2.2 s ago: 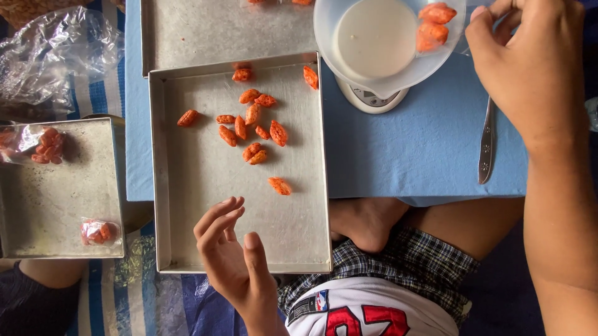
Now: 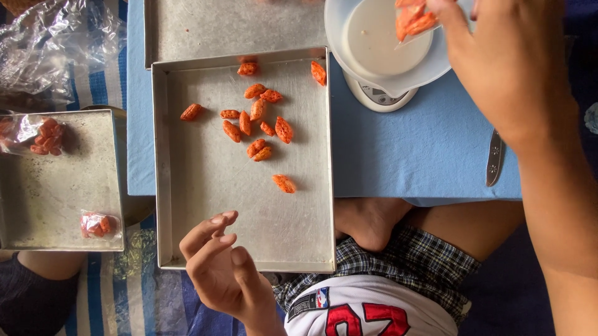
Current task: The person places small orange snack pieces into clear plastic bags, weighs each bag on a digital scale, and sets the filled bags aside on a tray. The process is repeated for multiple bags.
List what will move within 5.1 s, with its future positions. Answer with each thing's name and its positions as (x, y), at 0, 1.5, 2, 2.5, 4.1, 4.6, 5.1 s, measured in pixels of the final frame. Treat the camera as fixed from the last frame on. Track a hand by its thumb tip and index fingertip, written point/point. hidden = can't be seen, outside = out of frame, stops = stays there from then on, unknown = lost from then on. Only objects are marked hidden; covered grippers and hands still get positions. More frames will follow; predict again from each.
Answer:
small clear bag of orange snacks: (97, 225) (97, 225) (97, 225) hidden (70, 218) (173, 134) (399, 40)
left hand: (237, 249)/(233, 240) outside unknown

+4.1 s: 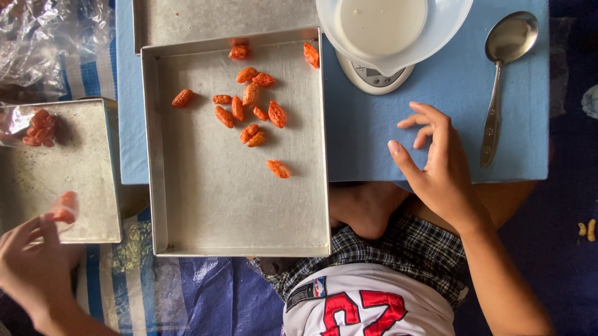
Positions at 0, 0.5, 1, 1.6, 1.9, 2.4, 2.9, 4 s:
small clear bag of orange snacks: (64, 208) (157, 104) (393, 14) (374, 18) (374, 18) (374, 18) (374, 18) (369, 16)
left hand: (45, 219)/(48, 219) (140, 69)/(137, 77) outside/(357, 8) (349, 29)/(334, 24) (294, 77)/(288, 75) (266, 120)/(264, 113) (242, 140)/(236, 133) (243, 151)/(240, 140)
right hand: (392, 146)/(411, 109) (395, 143)/(410, 108) (398, 146)/(411, 111) (394, 147)/(407, 111) (403, 142)/(405, 114) (451, 68)/(443, 64) (397, 55)/(392, 58) (379, 46)/(383, 27)

